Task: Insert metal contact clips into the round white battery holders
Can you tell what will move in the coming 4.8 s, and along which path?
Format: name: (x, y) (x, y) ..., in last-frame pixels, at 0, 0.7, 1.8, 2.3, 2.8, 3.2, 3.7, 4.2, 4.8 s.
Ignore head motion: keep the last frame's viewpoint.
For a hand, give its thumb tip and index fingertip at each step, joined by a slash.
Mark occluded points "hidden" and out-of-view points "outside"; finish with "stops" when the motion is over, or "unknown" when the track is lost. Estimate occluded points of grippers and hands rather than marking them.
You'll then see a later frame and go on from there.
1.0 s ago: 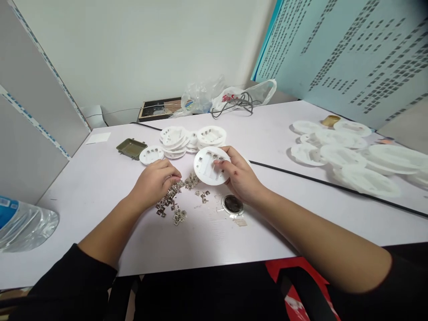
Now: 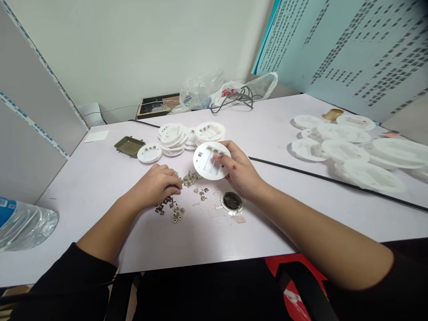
round white battery holder: (212, 160) (196, 181) (200, 191) (197, 191) (198, 170) (200, 168) stops
small metal contact clip: hidden (182, 171) (193, 181) (192, 183) (188, 176) (191, 174) stops
left hand: (180, 189)/(179, 192) (185, 169)/(181, 172) (197, 185)/(193, 181) (192, 183)/(193, 184) (187, 175)/(187, 175) (193, 177)/(189, 173) (189, 175)/(191, 173) (187, 175)/(190, 169) (186, 178)/(193, 171)
right hand: (213, 156)/(216, 151) (199, 174)/(192, 161) (194, 180)/(194, 183) (193, 183)/(192, 183) (193, 197)/(192, 160) (194, 195)/(196, 156) (191, 192)/(197, 156) (190, 196)/(198, 155) (191, 196)/(201, 152)

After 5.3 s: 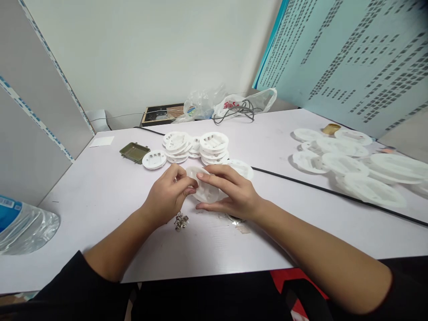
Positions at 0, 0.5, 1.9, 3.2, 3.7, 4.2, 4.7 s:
round white battery holder: (205, 185) (205, 186) (205, 181) (214, 183) (212, 179) (207, 178) (207, 181)
left hand: (190, 185)/(195, 188) (192, 186)/(194, 190) (194, 184)/(196, 185) (193, 191)/(203, 189) (192, 189)/(202, 186) (200, 186)/(197, 192) (205, 196)/(194, 196)
right hand: (198, 208)/(197, 172) (198, 208)/(197, 172) (198, 205)/(204, 167) (200, 201)/(217, 168) (197, 207)/(211, 161) (201, 187)/(214, 174) (199, 191)/(230, 185)

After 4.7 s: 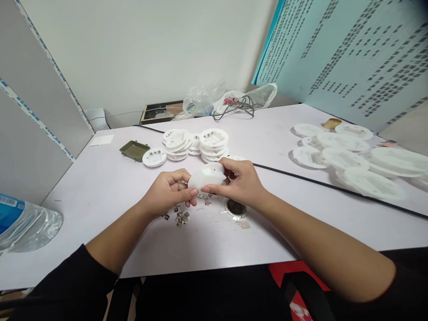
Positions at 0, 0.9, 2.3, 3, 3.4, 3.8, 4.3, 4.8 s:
round white battery holder: (207, 177) (213, 182) (217, 166) (215, 170) (211, 174) (212, 172) (210, 175) (208, 178)
small metal contact clip: hidden hidden hidden (187, 170) (193, 173) (191, 170) (195, 176) (196, 177)
left hand: (204, 192)/(194, 192) (194, 184)/(201, 176) (207, 197)/(205, 198) (186, 169)/(184, 168) (192, 176)/(192, 172) (190, 171)/(189, 173) (196, 179)/(191, 183) (199, 179)/(192, 182)
right hand: (198, 187)/(229, 181) (209, 171)/(201, 166) (220, 154)/(216, 150) (223, 152)/(213, 155) (218, 157)/(208, 160) (219, 156)/(208, 160) (217, 164)/(206, 163) (213, 172)/(203, 166)

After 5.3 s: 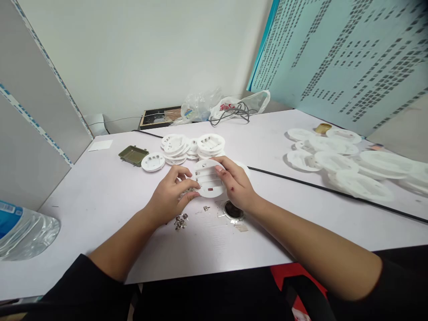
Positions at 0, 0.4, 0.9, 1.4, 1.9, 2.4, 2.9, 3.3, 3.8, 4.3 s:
round white battery holder: (209, 178) (207, 184) (204, 181) (203, 179) (199, 176) (212, 163) (234, 166) stops
round white battery holder: (304, 161) (304, 161) (304, 161) (304, 161) (304, 161) (304, 161) (304, 161) (304, 161) (298, 160) (282, 160)
left hand: (197, 190)/(198, 188) (192, 188)/(199, 193) (205, 196)/(195, 189) (203, 195)/(194, 191) (192, 185)/(191, 181) (187, 179)/(185, 166) (187, 182)/(191, 177) (185, 183)/(191, 179) (188, 184)/(193, 181) (185, 186)/(193, 185)
right hand: (214, 165)/(207, 168) (211, 166)/(199, 171) (202, 187)/(211, 180) (198, 183)/(212, 182) (205, 175)/(210, 184) (222, 172)/(218, 162) (240, 177)/(245, 168) (238, 182)/(239, 167) (287, 165)/(295, 166) (273, 165)/(274, 162)

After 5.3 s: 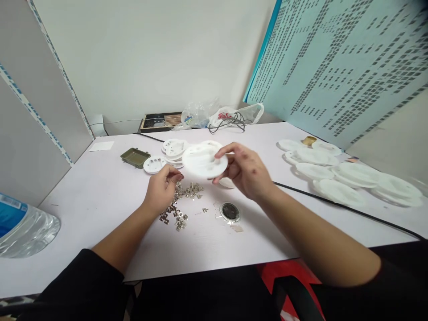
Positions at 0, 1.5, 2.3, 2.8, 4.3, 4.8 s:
round white battery holder: (205, 160) (196, 174) (194, 176) (194, 175) (194, 178) (196, 179)
right hand: (227, 150)/(217, 158) (202, 176)/(203, 166) (201, 178)/(199, 167) (201, 177)/(199, 165) (200, 184)/(194, 168) (201, 183)/(195, 169)

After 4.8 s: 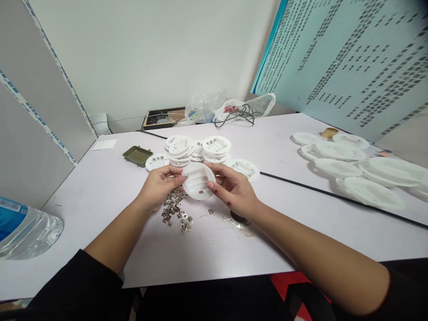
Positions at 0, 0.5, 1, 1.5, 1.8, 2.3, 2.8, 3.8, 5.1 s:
round white battery holder: (199, 181) (198, 182) (197, 192) (203, 185) (204, 182) (202, 180) (202, 178) (216, 168) (207, 177)
left hand: (189, 177)/(184, 174) (190, 179)/(181, 177) (195, 188)/(182, 183) (188, 183)/(194, 185) (186, 185)/(197, 185) (197, 189)/(192, 188) (199, 194)/(191, 190) (188, 184)/(193, 184) (187, 175)/(184, 174)
right hand: (206, 183)/(199, 167) (206, 182)/(198, 167) (199, 205)/(193, 175) (199, 213)/(203, 171) (201, 208)/(205, 169) (199, 191)/(204, 172) (197, 189)/(208, 180) (210, 173)/(216, 163) (206, 189)/(208, 168)

